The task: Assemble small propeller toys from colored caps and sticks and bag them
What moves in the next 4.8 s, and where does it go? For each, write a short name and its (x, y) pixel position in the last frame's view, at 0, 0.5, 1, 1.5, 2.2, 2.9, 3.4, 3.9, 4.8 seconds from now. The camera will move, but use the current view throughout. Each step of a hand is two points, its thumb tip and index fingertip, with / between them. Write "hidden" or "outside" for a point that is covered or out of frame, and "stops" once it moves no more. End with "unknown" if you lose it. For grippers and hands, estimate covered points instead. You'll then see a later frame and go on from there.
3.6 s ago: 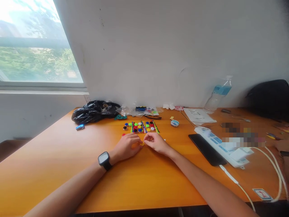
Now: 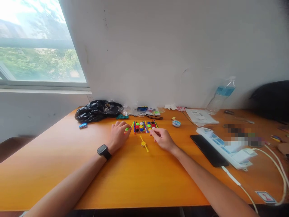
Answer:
yellow propeller toy: (144, 143) (142, 144) (147, 140) hidden hidden (158, 139) (158, 139) hidden hidden
green cap: (127, 130) (129, 131) (131, 133) (136, 139) (142, 143) stops
green stick: (132, 125) (135, 126) (138, 129) (142, 136) (145, 148) (138, 154) (142, 146) (143, 135) (142, 142)
left hand: (130, 128)/(130, 130) (133, 129)/(134, 130) (136, 132)/(136, 134) (140, 138)/(141, 140) (140, 142)/(143, 144) (138, 138)/(142, 140) (140, 139)/(142, 139) (138, 136)/(139, 137) (142, 143)/(144, 144)
right hand: (150, 130)/(151, 138) (145, 143)/(142, 140) (150, 143)/(147, 145) (157, 139)/(153, 139) (148, 149)/(148, 150) (143, 153)/(141, 155) (143, 146)/(142, 148) (147, 135)/(145, 134) (145, 140)/(145, 140)

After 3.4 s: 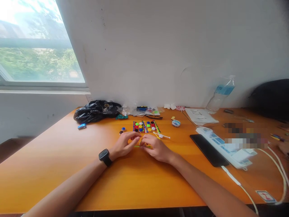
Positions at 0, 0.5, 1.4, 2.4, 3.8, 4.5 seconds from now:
green stick: (141, 146) (142, 135) (141, 141) hidden (142, 142) (142, 142)
left hand: (140, 138)/(142, 139) (138, 135)/(139, 137) (142, 143)/(143, 143) (144, 147)/(141, 148) (127, 131)/(125, 128) (129, 132)/(135, 128)
right hand: (142, 146)/(142, 148) (146, 135)/(144, 134) (145, 139)/(144, 140) (145, 141)/(145, 143) (152, 127)/(155, 134) (150, 131)/(153, 138)

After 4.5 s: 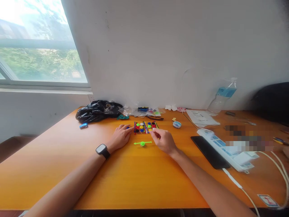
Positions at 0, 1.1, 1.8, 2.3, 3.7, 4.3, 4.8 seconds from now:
green cap: (143, 143) (143, 143) (160, 126) hidden hidden (168, 137) (168, 137)
green stick: (143, 143) (143, 143) (159, 125) (166, 134) hidden (169, 136) (169, 136)
blue stick: (135, 127) (133, 136) (133, 136) (136, 140) (147, 148) (146, 154) (143, 149)
left hand: (130, 133)/(136, 129) (131, 134)/(133, 136) (131, 134)/(133, 136) (134, 138)/(137, 141) (134, 146)/(141, 144) (133, 143)/(136, 143) (137, 147)/(140, 146)
right hand: (151, 132)/(154, 139) (150, 139)/(144, 139) (157, 128)/(156, 127) (167, 136)/(169, 136) (158, 138)/(152, 137) (151, 151)/(150, 153) (147, 146)/(146, 148)

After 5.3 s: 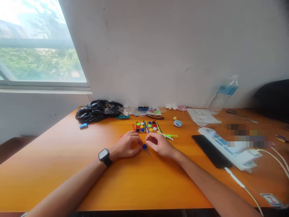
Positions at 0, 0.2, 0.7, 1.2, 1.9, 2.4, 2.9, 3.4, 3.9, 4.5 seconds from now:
blue stick: (145, 149) (141, 146) (144, 141) (143, 144) (145, 145) stops
red stick: (134, 127) (134, 127) (134, 127) (134, 127) (134, 127) (134, 130) (134, 129) (131, 128) (115, 127) (115, 126)
left hand: (142, 146)/(143, 146) (140, 147)/(141, 149) (143, 143)/(146, 143) (143, 146)/(146, 148) (147, 151)/(145, 149) (132, 127)/(133, 131) (131, 128)/(135, 127) (128, 127)/(133, 131) (112, 128)/(114, 127) (109, 129)/(113, 127)
right hand: (146, 142)/(147, 143) (144, 147)/(147, 149) (147, 141)/(147, 142) (146, 143)/(146, 144) (147, 145)/(147, 146) (151, 128)/(149, 136) (154, 126)/(154, 133) (153, 127)/(153, 135) (151, 130)/(152, 136) (149, 134)/(149, 136)

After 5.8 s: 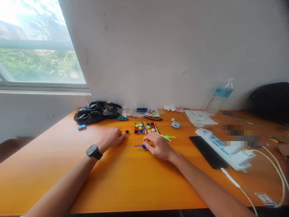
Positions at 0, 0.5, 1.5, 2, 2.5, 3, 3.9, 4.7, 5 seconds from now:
blue cap: (144, 147) (143, 147) hidden hidden hidden hidden hidden hidden (171, 143)
blue stick: (142, 146) (140, 147) (156, 140) (162, 137) (168, 149) (171, 141) stops
red stick: (120, 128) hidden hidden hidden hidden hidden hidden hidden (143, 137)
white propeller toy: (163, 137) (163, 137) hidden hidden (164, 133) (163, 134) (173, 133) stops
left hand: (126, 133)/(117, 141) (134, 140)/(125, 149) (140, 153)/(139, 150) (141, 153)/(141, 150) (140, 153)/(140, 150) (140, 153)/(140, 150) (141, 153)/(140, 150) (142, 148)/(140, 148) (141, 148)/(138, 146)
right hand: (145, 143)/(144, 143) (142, 153)/(140, 150) (163, 140)/(159, 138) (160, 135)/(163, 132) (169, 137)/(168, 135) (165, 135)/(165, 132) (159, 135)/(157, 133) (153, 134)/(151, 131) (145, 143)/(140, 136)

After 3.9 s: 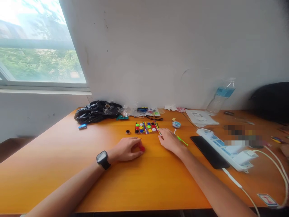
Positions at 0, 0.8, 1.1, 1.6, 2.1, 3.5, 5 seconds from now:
red stick: hidden hidden (144, 137) (143, 140) (143, 142) (143, 136) (143, 144)
left hand: (142, 153)/(141, 150) (143, 148)/(141, 148) (142, 148)/(139, 146) (141, 141)/(143, 141) (142, 143)/(145, 143) (140, 139)/(142, 140) (144, 146)/(144, 147)
right hand: (160, 135)/(158, 132) (154, 134)/(151, 130) (146, 142)/(141, 135) (149, 140)/(149, 144) (147, 143)/(146, 147) (147, 139)/(148, 143) (144, 144)/(147, 146)

